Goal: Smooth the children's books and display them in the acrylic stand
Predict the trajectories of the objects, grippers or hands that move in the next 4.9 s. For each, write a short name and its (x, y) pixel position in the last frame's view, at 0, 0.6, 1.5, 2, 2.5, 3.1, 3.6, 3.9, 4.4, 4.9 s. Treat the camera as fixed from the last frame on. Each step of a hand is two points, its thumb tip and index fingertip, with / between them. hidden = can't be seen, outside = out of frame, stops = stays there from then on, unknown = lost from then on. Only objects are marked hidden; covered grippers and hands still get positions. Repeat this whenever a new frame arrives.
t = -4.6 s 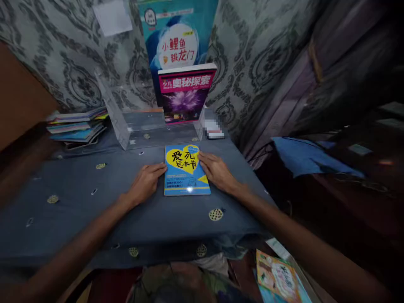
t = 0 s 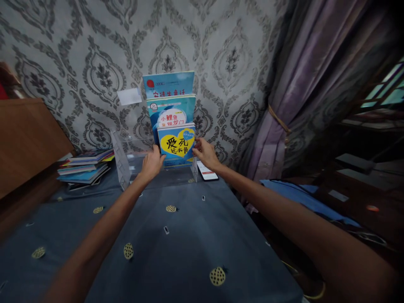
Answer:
left hand: (164, 156)/(160, 151) (165, 156)/(162, 154) (165, 156)/(162, 154) (165, 156)/(162, 155) (161, 148)/(155, 132) (159, 154)/(155, 138) (87, 165)/(90, 161) (89, 158)/(92, 158) (94, 157)/(95, 160) (89, 171)/(92, 160)
right hand: (193, 150)/(192, 141) (194, 152)/(189, 149) (193, 154)/(189, 149) (193, 157)/(191, 146) (191, 143)/(190, 130) (189, 144)/(189, 133) (186, 197)/(182, 189) (182, 205)/(179, 203) stops

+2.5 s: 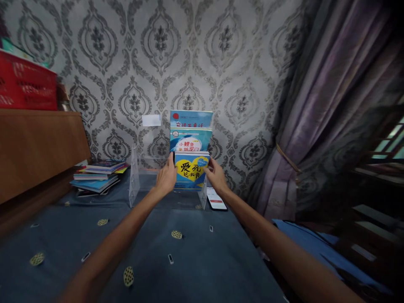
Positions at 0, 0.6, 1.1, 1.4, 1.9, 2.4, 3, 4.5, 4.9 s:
black and dark blue glossy book: (104, 165) (104, 165) (104, 165) (107, 166) (111, 165) (104, 170) (100, 173) (135, 256) (137, 257)
left hand: (176, 169)/(172, 153) (173, 173)/(171, 158) (103, 173)/(106, 169) (105, 166)/(107, 167) (108, 166)/(108, 169) (102, 179)/(107, 168) (103, 184)/(100, 185) (156, 278)/(147, 280) (154, 273)/(147, 283)
right hand: (203, 168)/(203, 156) (202, 169)/(202, 158) (194, 223)/(190, 214) (189, 231)/(185, 228) (189, 230)/(186, 230) (189, 231)/(184, 231) (188, 232)/(183, 232) (163, 262)/(154, 263) (164, 264)/(155, 263)

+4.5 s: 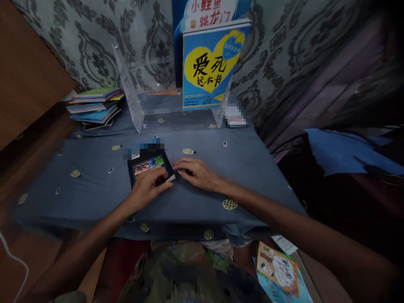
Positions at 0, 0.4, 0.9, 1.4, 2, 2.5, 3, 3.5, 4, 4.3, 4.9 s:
black and dark blue glossy book: (150, 168) (155, 168) (157, 168) stops
left hand: (173, 181)/(166, 182) (171, 178)/(166, 184) (170, 177)/(167, 183) (175, 183)/(172, 182) (172, 176)/(170, 181) (172, 176)/(170, 181) stops
right hand: (178, 171)/(170, 172) (179, 172)/(171, 172) (176, 177)/(170, 175) (172, 177)/(173, 181) (176, 173)/(171, 176) (182, 179)/(170, 176) (178, 181)/(170, 177) (179, 180)/(171, 178) (177, 179)/(170, 178) (175, 179)/(170, 177) (174, 176)/(170, 175)

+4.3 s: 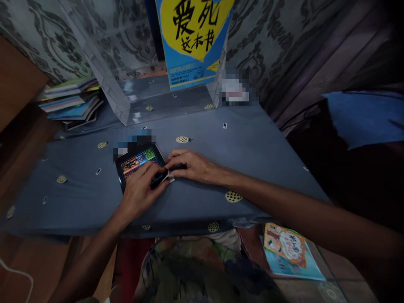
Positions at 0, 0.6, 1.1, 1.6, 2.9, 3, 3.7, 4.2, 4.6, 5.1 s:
black and dark blue glossy book: (141, 164) (141, 165) (140, 166) (142, 169) (148, 159) (148, 159) (147, 160) (148, 158) stops
left hand: (167, 178)/(165, 174) (163, 173)/(164, 175) (167, 179)/(165, 174) (145, 175)/(145, 163) (150, 138)/(150, 130) (150, 138)/(150, 130) (172, 175)/(171, 159) (171, 170)/(171, 164) stops
right hand: (167, 174)/(162, 173) (166, 171)/(162, 171) (160, 172)/(165, 174) (171, 185)/(167, 178) (175, 168)/(171, 167) (174, 166)/(171, 167) (177, 159)/(172, 162) (180, 156)/(174, 159) stops

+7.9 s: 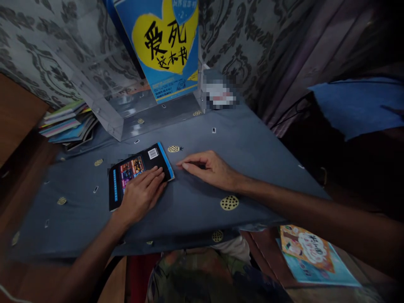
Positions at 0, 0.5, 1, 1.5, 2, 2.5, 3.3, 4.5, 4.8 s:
left hand: (165, 183)/(168, 175) (162, 182)/(167, 176) (166, 184)/(168, 176) (161, 161)/(166, 152) (158, 163)/(161, 148) (124, 179)/(123, 166) (124, 179)/(125, 166) (126, 217)/(136, 203) (116, 220)/(125, 208)
right hand: (182, 164)/(173, 168) (182, 167)/(173, 170) (180, 186)/(173, 185) (182, 187)/(174, 184) (183, 186)/(170, 185) (173, 185)/(168, 187) (140, 175)/(146, 152) (150, 178)/(152, 154) (153, 179)/(147, 160)

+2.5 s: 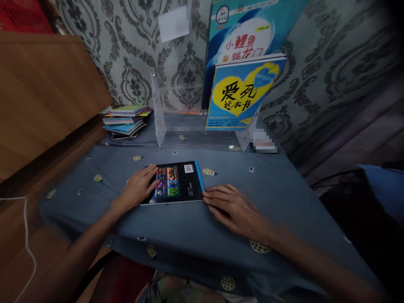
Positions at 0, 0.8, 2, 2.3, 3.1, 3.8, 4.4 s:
black and dark blue glossy book: (173, 183) (169, 182) (170, 182) (170, 182) (171, 182) (175, 182) (192, 174)
left hand: (158, 180)/(159, 169) (158, 180)/(160, 168) (154, 214)/(164, 206) (145, 214)/(154, 206) (155, 186)/(155, 177) (161, 177)/(156, 168) (163, 162)/(166, 163)
right hand: (209, 203)/(201, 203) (174, 181)/(182, 164) (182, 189)/(187, 168) (185, 190)/(183, 172) (196, 220)/(183, 203) (208, 194)/(208, 172) (219, 192)/(204, 183)

